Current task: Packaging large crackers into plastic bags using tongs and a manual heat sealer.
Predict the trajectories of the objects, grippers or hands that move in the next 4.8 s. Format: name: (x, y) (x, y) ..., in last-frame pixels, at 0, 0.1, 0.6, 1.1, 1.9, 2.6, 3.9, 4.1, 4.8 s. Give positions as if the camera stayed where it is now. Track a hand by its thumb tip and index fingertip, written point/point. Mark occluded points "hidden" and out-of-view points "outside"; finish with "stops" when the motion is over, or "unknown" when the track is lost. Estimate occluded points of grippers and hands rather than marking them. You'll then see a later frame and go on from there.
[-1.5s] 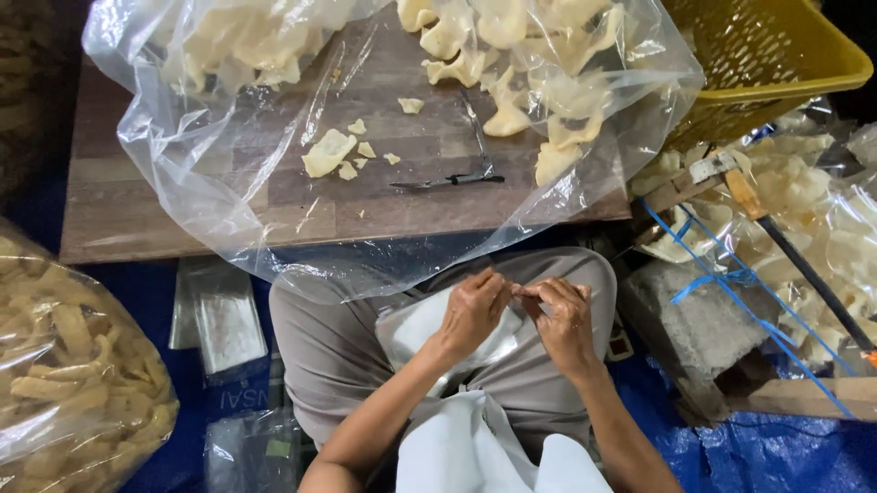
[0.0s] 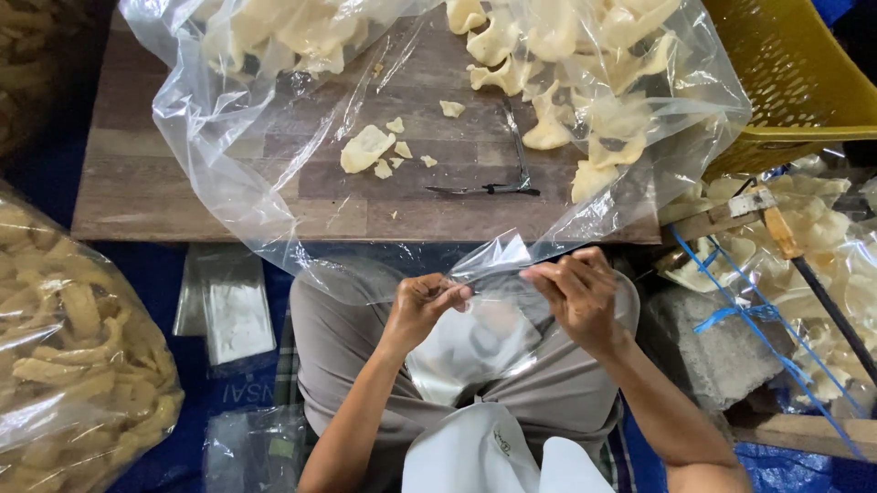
metal tongs: (504, 178) (504, 178) (476, 160) (570, 53) (562, 61) hidden hidden (572, 70) (515, 250)
small clear plastic bag: (491, 274) (479, 259) (431, 260) (421, 254) (419, 242) (402, 216) hidden hidden (354, 309)
large clear plastic sack of crackers: (432, 103) (432, 103) (432, 103) (432, 103) (433, 71) (434, 47) (439, 72) (429, 87) (392, 170)
left hand: (474, 292)/(468, 302) (456, 276)/(456, 279) (399, 268)/(404, 253) (390, 265)/(398, 251) (384, 249)/(390, 236) (361, 227)/(367, 215) outside (340, 52)/(358, 68) (328, 316)/(337, 308)
right hand: (526, 272)/(531, 273) (514, 263)/(530, 267) (466, 179)/(492, 173) (555, 63)/(587, 41) (560, 87)/(563, 80) outside (618, 8)/outside (587, 88)/(606, 18) (542, 276)/(547, 237)

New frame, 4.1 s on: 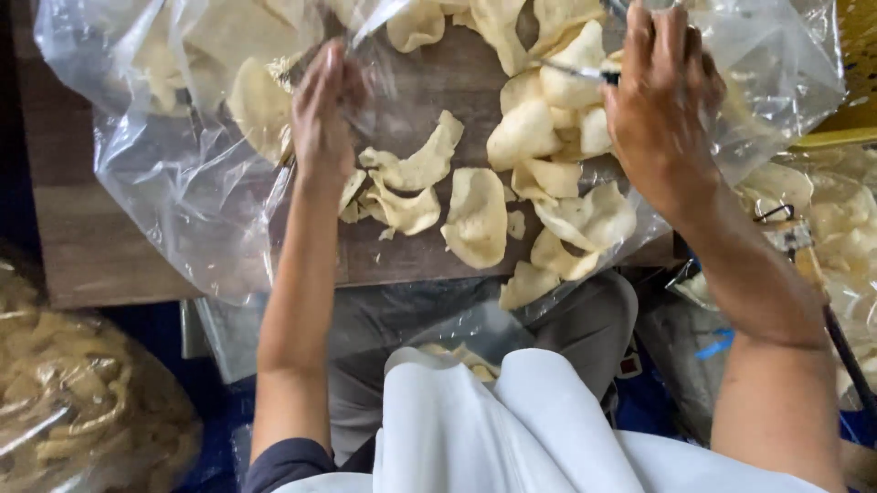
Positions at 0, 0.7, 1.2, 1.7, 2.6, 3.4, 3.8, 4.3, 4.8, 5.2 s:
metal tongs: (592, 66) (533, 255) (491, 367) (554, 229) (521, 149) (534, 149) (535, 246) (572, 245) (601, 264) (583, 256)
small clear plastic bag: hidden (369, 314) (361, 316) (395, 290) (416, 260) (409, 218) (362, 287) (311, 308) (310, 287) (316, 285)
large curled cracker: (521, 134) (521, 134) (521, 134) (521, 134) (474, 141) (469, 139) (448, 174) stops
large clear plastic sack of crackers: (432, 110) (396, 202) (396, 202) (396, 202) (396, 202) (396, 202) (396, 202) (425, 169) (430, 156) (418, 158)
ridged yellowish cracker: (463, 360) (463, 360) (433, 368) (488, 209) hidden hidden hidden hidden hidden hidden
small curved cracker: hidden hidden hidden hidden (551, 282) (551, 282) (551, 282) (560, 273) (568, 265) (545, 255)
left hand: (335, 59)/(355, 73) (344, 322)/(353, 314) (331, 325)/(336, 318) (353, 300)/(359, 292) (371, 242)/(384, 241) (376, 192)/(384, 192) (320, 267)/(336, 259) (257, 278)/(274, 270) (257, 256)/(271, 247) (261, 261)/(273, 254)
right hand: (609, 77)/(632, 3) (560, 279)/(566, 240) (505, 378)/(494, 353) (553, 237)/(560, 209) (547, 176)/(546, 156) (554, 162)/(551, 164) (550, 265)/(543, 218) (578, 254)/(576, 231) (586, 281)/(581, 232) (589, 262)/(575, 228)

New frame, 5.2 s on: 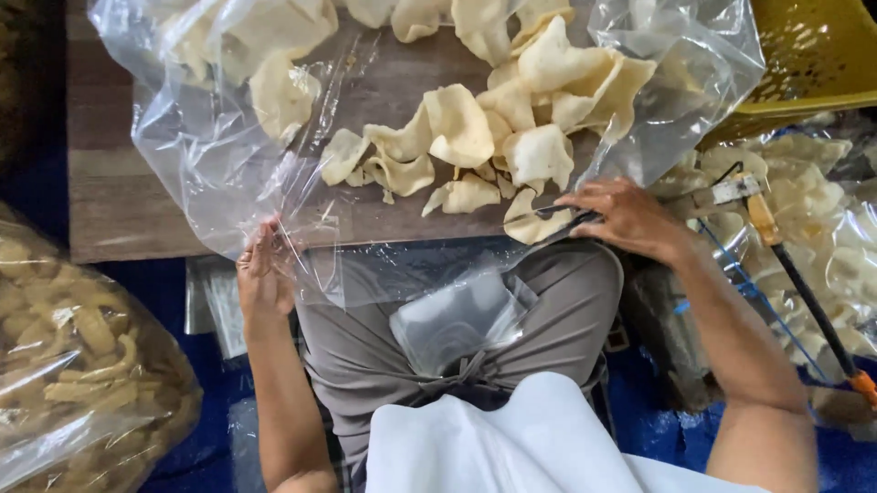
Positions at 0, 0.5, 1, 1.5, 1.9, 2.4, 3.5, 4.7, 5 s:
metal tongs: (567, 222) (564, 166) (525, 130) (481, 75) (555, 36) (556, 125) (558, 146) (543, 206) (553, 216)
small clear plastic bag: (312, 255) (373, 235) (400, 238) (402, 233) (417, 234) (447, 242) (476, 239) (470, 261) (470, 270)
large curled cracker: (458, 126) (458, 126) (458, 126) (457, 117) (470, 52) (500, 116) (490, 167) (471, 265) (470, 279)
small curved cracker: (533, 219) (526, 150) (528, 186) stops
left hand: (259, 228)/(270, 222) (333, 210)/(347, 206) (365, 229)/(372, 224) (358, 221)/(370, 215) (392, 198)/(397, 193) (435, 216)/(423, 201) (465, 248)/(455, 194) (426, 233)/(434, 257) (438, 230)/(445, 254)
right hand: (572, 229)/(559, 199) (568, 182)/(568, 156) (549, 144)/(549, 106) (503, 84)/(501, 63) (554, 64)/(583, 28) (550, 151)/(563, 141) (554, 172)/(578, 148) (581, 221)/(578, 196) (569, 232)/(561, 206)

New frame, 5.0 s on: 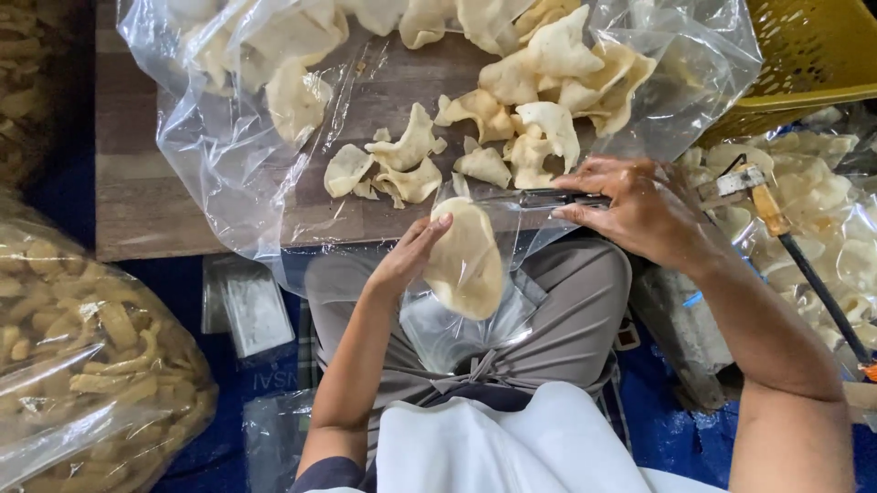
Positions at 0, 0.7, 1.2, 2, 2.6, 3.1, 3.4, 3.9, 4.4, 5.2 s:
metal tongs: (545, 200) (460, 184) (452, 185) stops
small clear plastic bag: (469, 257) (410, 255) (447, 225) (577, 283) (706, 347) (747, 365) (751, 367) (750, 368) (751, 370) (677, 401)
large curled cracker: (465, 257) (410, 256) (447, 227) (571, 293) (703, 349) (745, 369) (748, 369) (749, 368) (747, 373) (687, 410)
left hand: (437, 218)/(445, 242) (367, 228)/(376, 205) (411, 189)/(420, 175) (540, 208)/(547, 222) (694, 300)/(709, 289) (762, 305)/(733, 294) (759, 307)/(724, 292) (770, 308)/(732, 295) (752, 310)/(724, 299) (629, 333)/(637, 334)
right hand: (559, 214)/(551, 189) (453, 199)/(483, 161) (463, 181)/(460, 186) (655, 255)/(643, 261) (747, 374)/(774, 364) (802, 390)/(804, 408) (814, 396)/(815, 403) (809, 397)/(812, 402) (806, 405)/(810, 411) (749, 398)/(745, 407)

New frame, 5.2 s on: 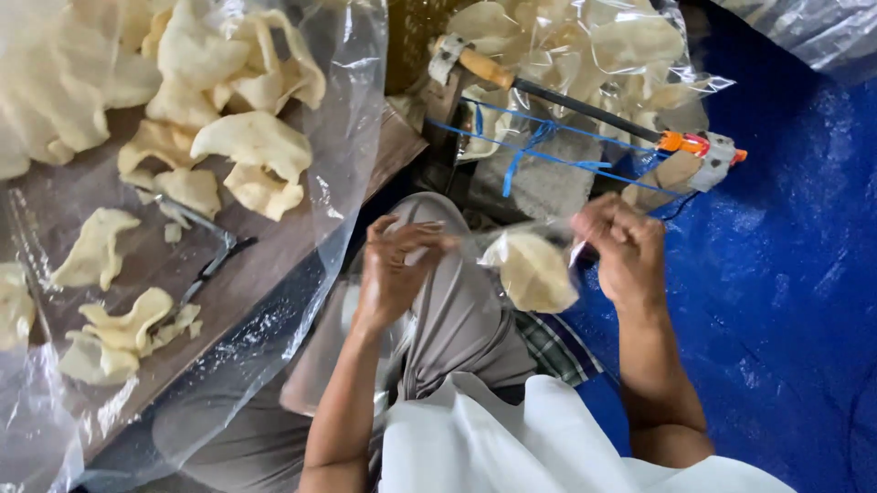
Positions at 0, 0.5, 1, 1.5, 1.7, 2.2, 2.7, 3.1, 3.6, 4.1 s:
metal tongs: (217, 249) (217, 249) (217, 249) (217, 249) (217, 249) (217, 249) (217, 249) (217, 249) (179, 201) (220, 218)
small clear plastic bag: hidden hidden hidden (344, 327) (329, 328) (302, 321) (263, 322) (241, 314) (224, 332) (250, 318)
left hand: (450, 247)/(453, 244) (280, 265)/(290, 256) (269, 293)/(274, 281) (324, 289)/(325, 289) (318, 288)/(313, 276) (293, 311)/(297, 313) (273, 338)/(279, 353) (243, 339)/(246, 336) (197, 370)/(202, 355) (207, 342)/(212, 328)
right hand: (573, 218)/(576, 227) (573, 156)/(549, 201) (353, 273)/(358, 266) (340, 301)/(331, 283) (328, 289)/(328, 286) (294, 292)/(304, 289) (253, 285)/(257, 283) (219, 283)/(228, 280) (188, 243)/(197, 218) (250, 241)/(258, 225)

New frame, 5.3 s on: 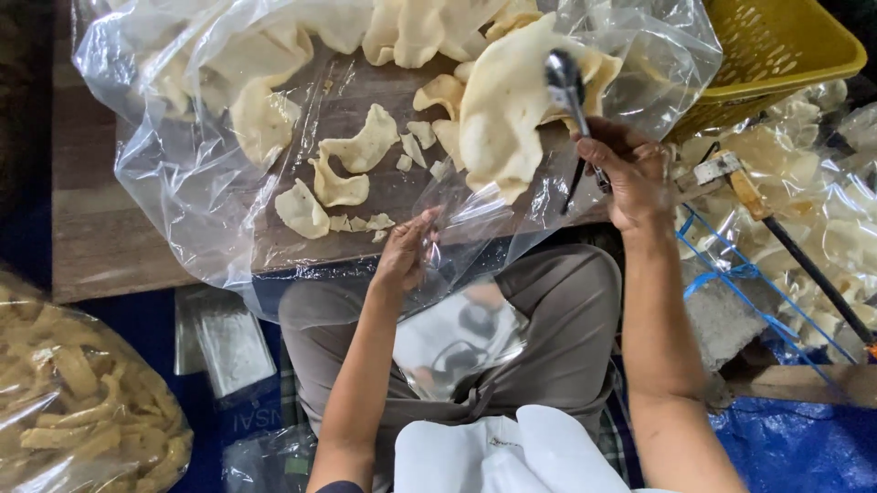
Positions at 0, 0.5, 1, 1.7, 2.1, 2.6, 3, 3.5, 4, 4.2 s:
metal tongs: (575, 116) (546, 175) (570, 205) (542, 234) (537, 200) (433, 159) (440, 150) (445, 161) stops
small clear plastic bag: (463, 246) (476, 250) (466, 256) (460, 282) (431, 282) (401, 260) (395, 260) (452, 259) (503, 267) (532, 272)
large pale cracker: (504, 107) (489, 171) (464, 220) (458, 279) (425, 274) (393, 247) (391, 249) (449, 247) (503, 264) (535, 271)
left hand: (427, 216)/(436, 215) (435, 221)/(453, 207) (438, 248)/(429, 267) (449, 239)/(432, 276) (404, 238)/(413, 238) (349, 210)/(365, 192) (361, 205)/(365, 200) (422, 219)/(426, 209) (485, 208)/(481, 200) (512, 213)/(507, 199)
right hand: (575, 143)/(588, 123) (554, 205)/(566, 182) (576, 230)/(586, 186) (553, 249)/(551, 225) (542, 226)/(550, 191) (429, 182)/(457, 140) (419, 170)/(439, 145) (461, 207)/(458, 194) (547, 211)/(543, 209) (590, 223)/(583, 219)

